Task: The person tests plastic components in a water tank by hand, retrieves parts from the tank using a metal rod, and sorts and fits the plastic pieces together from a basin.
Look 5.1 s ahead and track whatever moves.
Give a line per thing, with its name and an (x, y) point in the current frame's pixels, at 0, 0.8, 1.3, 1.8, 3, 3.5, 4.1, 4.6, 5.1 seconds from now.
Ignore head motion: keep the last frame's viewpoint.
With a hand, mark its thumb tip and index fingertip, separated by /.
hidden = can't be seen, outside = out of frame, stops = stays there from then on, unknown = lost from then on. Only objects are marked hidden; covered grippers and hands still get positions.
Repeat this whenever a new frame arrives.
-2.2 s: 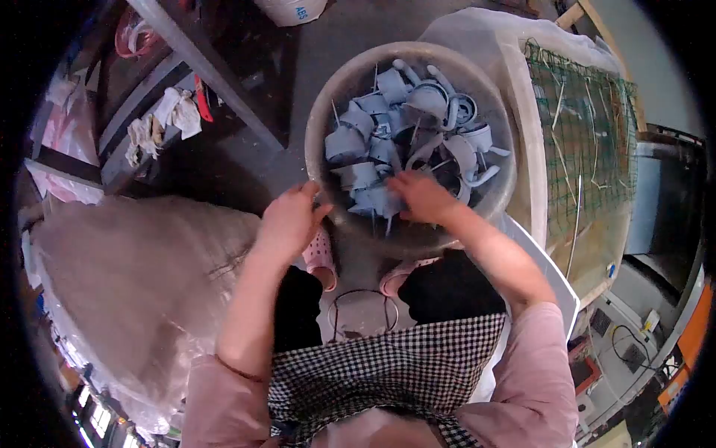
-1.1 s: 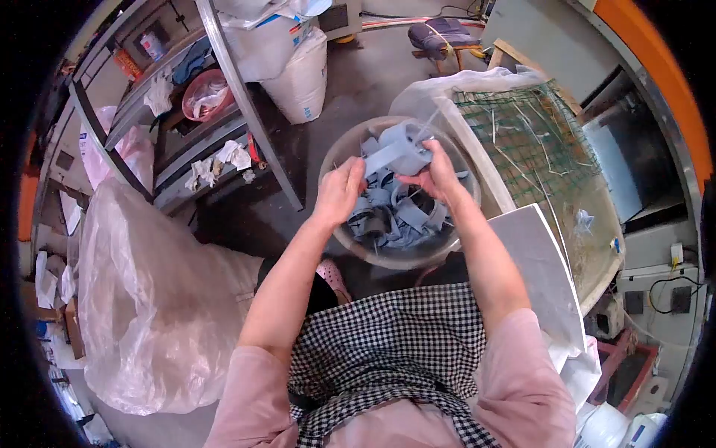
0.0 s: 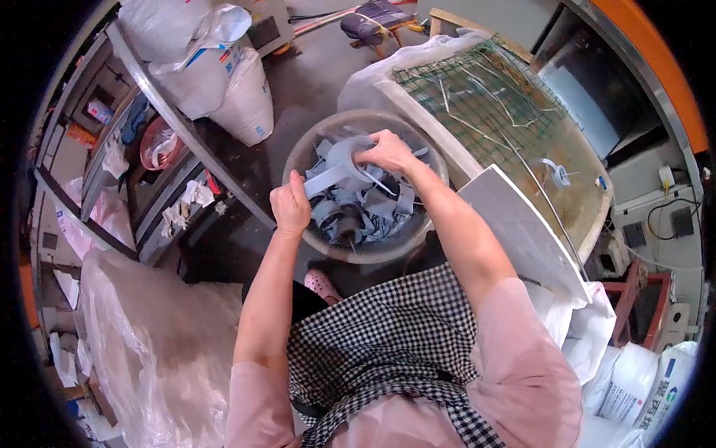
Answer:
grey plastic ring with handle: (348, 166) (338, 131) (579, 136) (543, 210) hidden hidden hidden hidden hidden
grey plastic ring with handle: (558, 175) (558, 175) (558, 175) (558, 175) (554, 188) (530, 177) hidden hidden hidden
left hand: (297, 173)/(305, 184) (289, 157)/(294, 170) (436, 128)/(441, 125) (387, 192)/(389, 198) (382, 216)/(378, 223) (391, 217)/(388, 223) (385, 211)/(383, 218) (381, 214)/(379, 219) (377, 214)/(368, 211)
right hand: (354, 161)/(357, 152) (356, 153)/(354, 128) (592, 165)/(595, 148) (541, 222)/(547, 217) (563, 199)/(560, 187) (535, 186)/(533, 174) (536, 176)/(533, 173) (504, 178)/(494, 176) (523, 193)/(521, 193)

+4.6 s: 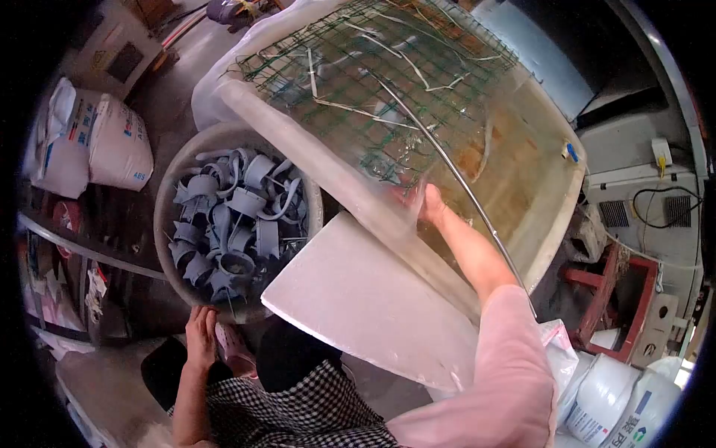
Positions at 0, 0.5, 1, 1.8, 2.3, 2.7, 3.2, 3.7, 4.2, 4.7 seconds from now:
grey plastic ring with handle: hidden hidden (186, 287) (131, 248) (129, 267) (149, 272) (149, 248) (370, 153) (465, 237) (408, 185)
left hand: (209, 310)/(213, 310) (193, 326)/(186, 322) (212, 311)/(207, 287) (138, 304)/(117, 264) (122, 296)/(118, 291) (130, 294)/(129, 297) (136, 285)/(129, 281) (152, 306)/(126, 281) (221, 317)/(202, 293) (220, 307)/(204, 286)
right hand: (412, 178)/(396, 177) (443, 197)/(443, 194) (450, 121)/(454, 96) (127, 255)/(130, 221) (116, 251)/(127, 223) (153, 266)/(158, 248) (154, 241)/(169, 206) (483, 148)/(483, 144) (485, 237)/(485, 241) (432, 198)/(434, 199)

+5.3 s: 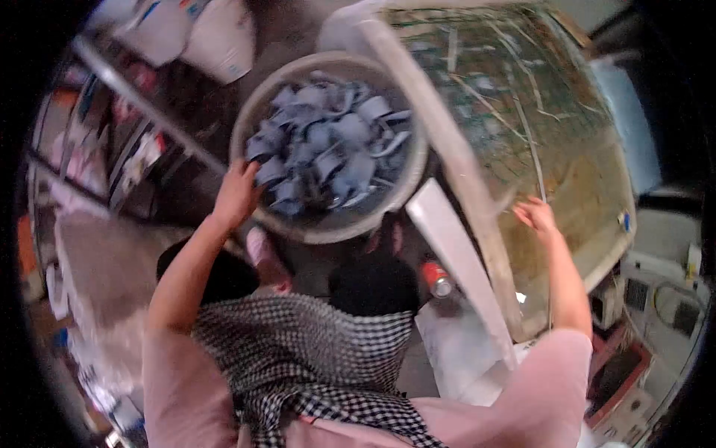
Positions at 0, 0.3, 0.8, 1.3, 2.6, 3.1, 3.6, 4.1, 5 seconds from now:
grey plastic ring with handle: hidden (270, 173) (273, 146) (260, 138) (271, 136) (277, 121) (586, 230) (520, 224) hidden
left hand: (258, 186)/(255, 163) (273, 204)/(268, 177) (254, 149)/(259, 131) (234, 134)/(237, 101) (245, 171)/(239, 169) (245, 161)/(240, 148) (253, 170)/(236, 137) (269, 184)/(261, 154) (253, 175)/(246, 152)
right hand: (523, 204)/(528, 196) (544, 203)/(544, 189) (380, 64)/(382, 51) (261, 108)/(252, 127) (273, 131)/(296, 109) (293, 104)/(299, 84) (611, 238)/(609, 250) (529, 233)/(527, 240) (517, 206)/(517, 200)

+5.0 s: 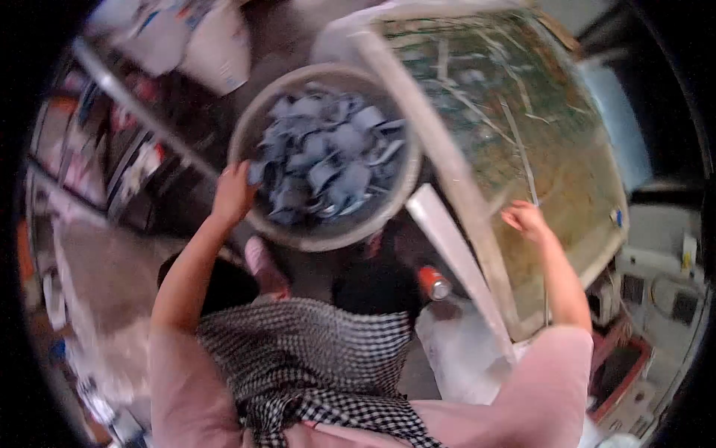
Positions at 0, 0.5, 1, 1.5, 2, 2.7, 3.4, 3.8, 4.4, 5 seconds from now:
grey plastic ring with handle: hidden (266, 172) (258, 144) (269, 153) (279, 159) (270, 162) (261, 177) (256, 179) (262, 171) (222, 125)
left hand: (254, 185)/(247, 162) (271, 182)/(251, 174) (263, 167)/(246, 140) (237, 172)/(235, 147) (226, 157)/(223, 161) (220, 154)/(213, 167) (166, 159)/(224, 190) (223, 197)/(218, 184) (220, 180)/(221, 172) (205, 151)/(209, 161)
right hand: (510, 208)/(510, 203) (517, 142)/(517, 130) (275, 113)/(309, 110) (285, 139)/(281, 129) (291, 163)/(296, 142) (289, 153)/(297, 132) (294, 125)/(282, 128) (281, 165)/(275, 144) (271, 163)/(274, 150) (299, 199)/(302, 184)

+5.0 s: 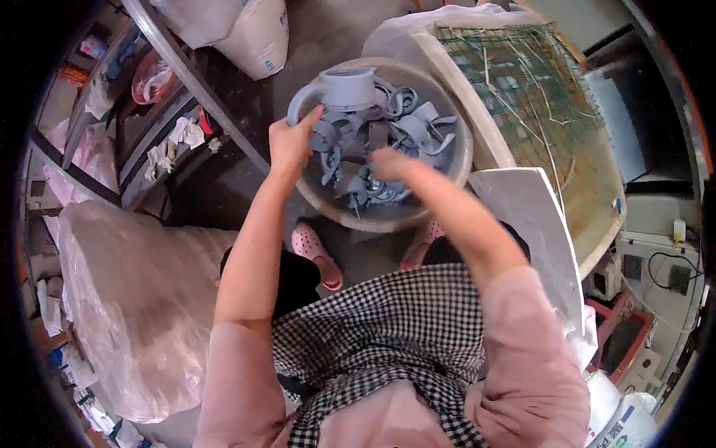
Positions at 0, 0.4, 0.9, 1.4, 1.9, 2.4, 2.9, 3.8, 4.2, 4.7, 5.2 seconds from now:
grey plastic ring with handle: (341, 90) (303, 85) (334, 95) (340, 86) (318, 81) (335, 88) (345, 81) (330, 94) (333, 109) (323, 101) (321, 94)
grey plastic ring with handle: hidden (349, 161) (391, 100) (400, 119) (375, 87) (382, 97) (309, 110) (380, 110) (376, 108) (371, 105) (366, 102)
grey plastic ring with handle: hidden hidden hidden hidden hidden hidden (410, 136) (415, 136) (384, 94) (381, 70) (395, 82)
left hand: (319, 112)/(314, 125) (298, 99)/(292, 123) (328, 115)/(342, 130) (323, 113)/(327, 133) (350, 121)/(343, 132) (377, 127)/(357, 136) (287, 96)/(313, 117) (352, 171)/(346, 132) (363, 172)/(355, 145) (361, 159)/(351, 134) (372, 155)/(347, 124)
right hand: (375, 179)/(375, 165) (355, 165)/(354, 144) (415, 99)/(398, 96) (433, 79)/(426, 82) (384, 91)/(397, 83) (384, 91)/(390, 98) (409, 152)/(419, 151) (416, 112)/(416, 143) (410, 102)/(407, 129) (381, 107)/(402, 68) (392, 91)/(412, 72)

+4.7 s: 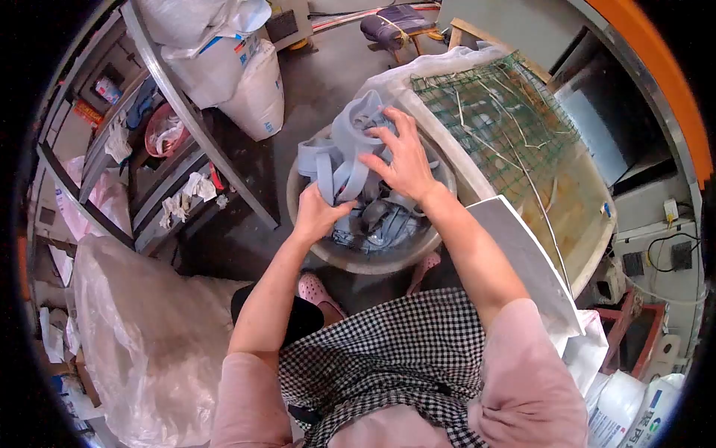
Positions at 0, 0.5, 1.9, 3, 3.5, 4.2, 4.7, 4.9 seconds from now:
grey plastic ring with handle: (318, 159) (316, 153) (316, 155) (304, 169) (69, 310) hidden hidden hidden
grey plastic ring with handle: (356, 159) (352, 157) (355, 150) (340, 155) (75, 269) hidden hidden hidden
grey plastic ring with handle: (360, 130) (374, 138) (389, 145) (393, 141) (405, 156) (372, 155) (330, 141) (328, 135)
left hand: (352, 204)/(342, 185) (361, 201)/(338, 177) (376, 195)/(347, 178) (341, 170)/(334, 182) (80, 286)/(90, 303) (339, 181)/(327, 178) (306, 154)/(301, 166) (302, 152)/(297, 166)
right hand: (362, 160)/(375, 126) (372, 146)/(387, 127) (385, 133)/(398, 131) (418, 119)/(404, 129) (410, 155)/(404, 146) (388, 151)/(372, 155) (382, 199)/(390, 179) (395, 204)/(393, 187)

